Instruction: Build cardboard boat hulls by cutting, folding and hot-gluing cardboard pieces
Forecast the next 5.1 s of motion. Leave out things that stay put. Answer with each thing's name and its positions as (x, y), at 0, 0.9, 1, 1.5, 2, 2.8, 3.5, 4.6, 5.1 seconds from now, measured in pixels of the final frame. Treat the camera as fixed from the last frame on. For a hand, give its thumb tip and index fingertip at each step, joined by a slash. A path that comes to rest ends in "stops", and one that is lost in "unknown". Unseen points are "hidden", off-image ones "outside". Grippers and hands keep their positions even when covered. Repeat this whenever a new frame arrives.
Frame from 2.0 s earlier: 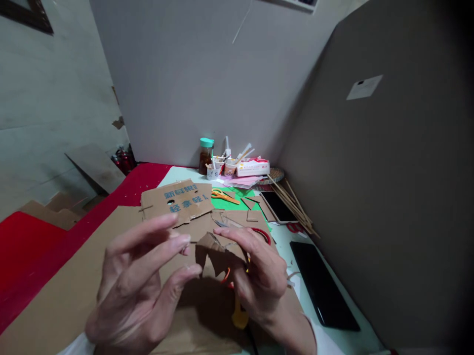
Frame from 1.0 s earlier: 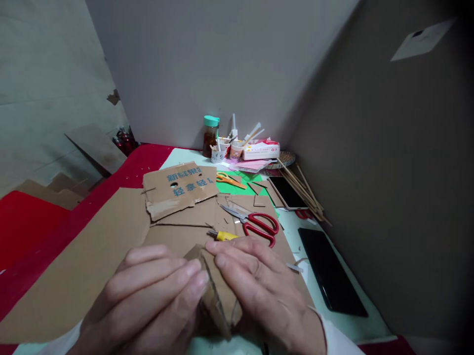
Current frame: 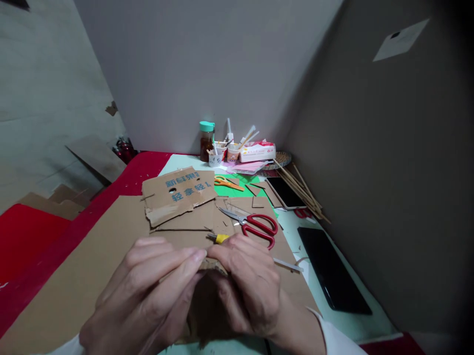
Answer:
cardboard boat hull: (210, 291) (208, 299) (204, 301) (209, 295) (213, 295) (213, 298) (219, 309) (217, 281) (205, 281)
left hand: (185, 276)/(212, 274) (199, 231)/(205, 235) (201, 231)/(205, 235) (202, 231)/(206, 232) (194, 218)/(195, 218) (203, 237)/(209, 239) (207, 240)/(214, 245) (170, 199)/(183, 191) (210, 223)/(211, 212)
right hand: (218, 277)/(199, 263) (212, 240)/(215, 256) (212, 241)/(214, 250) (221, 234)/(220, 239) (220, 232)/(224, 240) (219, 245)/(212, 250) (218, 246)/(212, 250) (220, 231)/(219, 234) (216, 233)/(217, 223)

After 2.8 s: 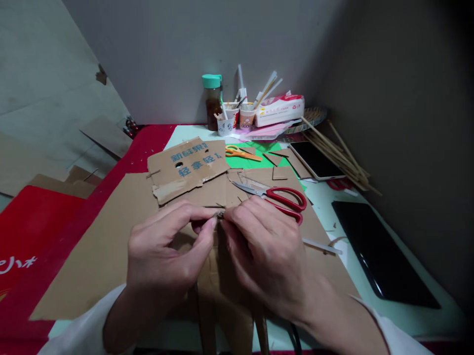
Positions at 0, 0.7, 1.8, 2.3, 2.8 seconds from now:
cardboard boat hull: (226, 294) (236, 302) (231, 269) (215, 272) (169, 268)
left hand: (210, 217)/(218, 220) (217, 220)/(226, 225) (161, 171)/(180, 161) (217, 201)/(219, 186) (194, 184)/(202, 180)
right hand: (232, 227)/(223, 233) (231, 228)/(224, 231) (232, 209)/(231, 213) (227, 212)/(228, 200) (271, 245)/(281, 245)

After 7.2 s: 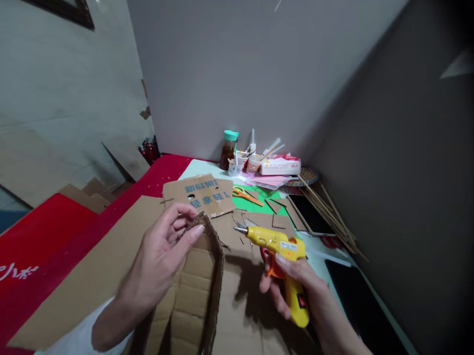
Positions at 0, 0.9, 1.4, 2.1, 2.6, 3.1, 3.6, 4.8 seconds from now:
cardboard boat hull: (189, 291) (192, 307) (201, 300) (209, 311) (208, 314) (207, 315) (208, 317) (205, 323)
yellow hot glue gun: (283, 258) (245, 276) hidden hidden hidden hidden hidden (263, 303)
left hand: (202, 224)/(199, 218) (201, 236)/(211, 231) (209, 240)/(220, 238) (205, 249)/(219, 245) (203, 250)/(216, 246) (207, 249)/(218, 249) (211, 244)/(219, 244) (221, 243)/(218, 224)
right hand: (274, 252)/(264, 280) (249, 265)/(258, 285) (227, 257)/(227, 274) (234, 260)/(230, 282) (231, 259)/(226, 278) (230, 262)/(221, 274) (228, 256)/(222, 264) (233, 247)/(228, 254)

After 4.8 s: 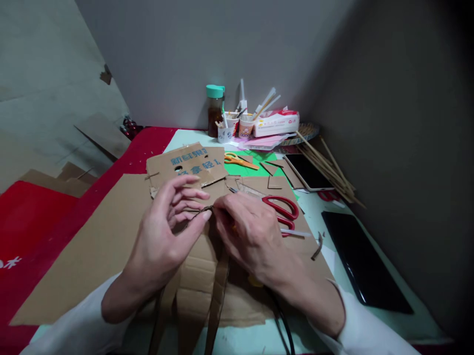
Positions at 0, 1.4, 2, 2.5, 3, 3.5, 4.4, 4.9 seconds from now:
cardboard boat hull: (195, 286) (170, 287) (183, 297) (188, 296) (189, 273) (186, 195) (168, 194) (159, 207)
left hand: (208, 208)/(203, 189) (205, 215)/(208, 243) (216, 243)/(212, 276) unknown
right hand: (220, 210)/(217, 219) (243, 192)/(243, 215) (218, 225)/(201, 197) (226, 209)/(194, 208) (215, 209)/(219, 217) (243, 172)/(248, 183) (220, 202)/(207, 195) (218, 214)/(201, 200)

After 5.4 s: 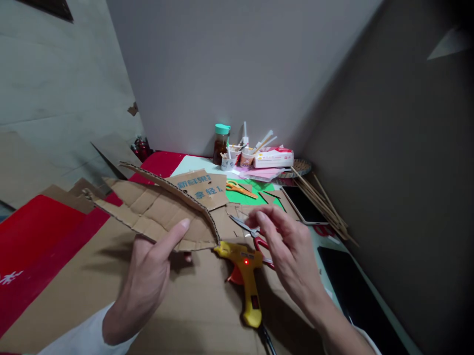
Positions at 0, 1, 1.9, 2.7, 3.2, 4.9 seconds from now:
cardboard boat hull: (165, 220) (159, 196) (155, 185) (210, 207) (222, 265) (191, 286)
right hand: (257, 213)/(250, 220) (284, 227)/(272, 229) (279, 224)/(267, 226) (254, 241)/(252, 219) (279, 226)/(269, 226) (289, 233)/(276, 236)

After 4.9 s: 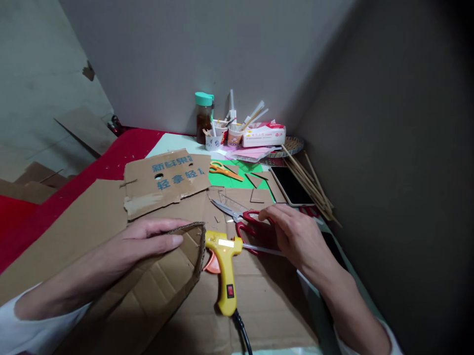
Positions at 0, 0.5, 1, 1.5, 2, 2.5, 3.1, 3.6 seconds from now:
cardboard boat hull: (148, 291) (137, 313) (129, 322) (137, 323) (137, 320) (132, 324) (129, 325) (128, 325)
red-handled scissors: (246, 221) (246, 217) (251, 256) (247, 267) (246, 265) (246, 268) (253, 262) (251, 265)
left hand: (190, 235)/(203, 225) (196, 249)/(208, 248) (190, 256)/(211, 247) (198, 264)/(217, 267) (198, 270)/(222, 264) (196, 273)/(222, 271) (192, 262)/(215, 248) (191, 259)/(212, 248)
right hand: (272, 219)/(258, 222) (260, 227)/(254, 213) (241, 292)/(239, 248) (246, 284)/(242, 268) (251, 275)/(245, 268) (255, 272)/(245, 266) (257, 262)/(250, 263) (238, 288)/(242, 265)

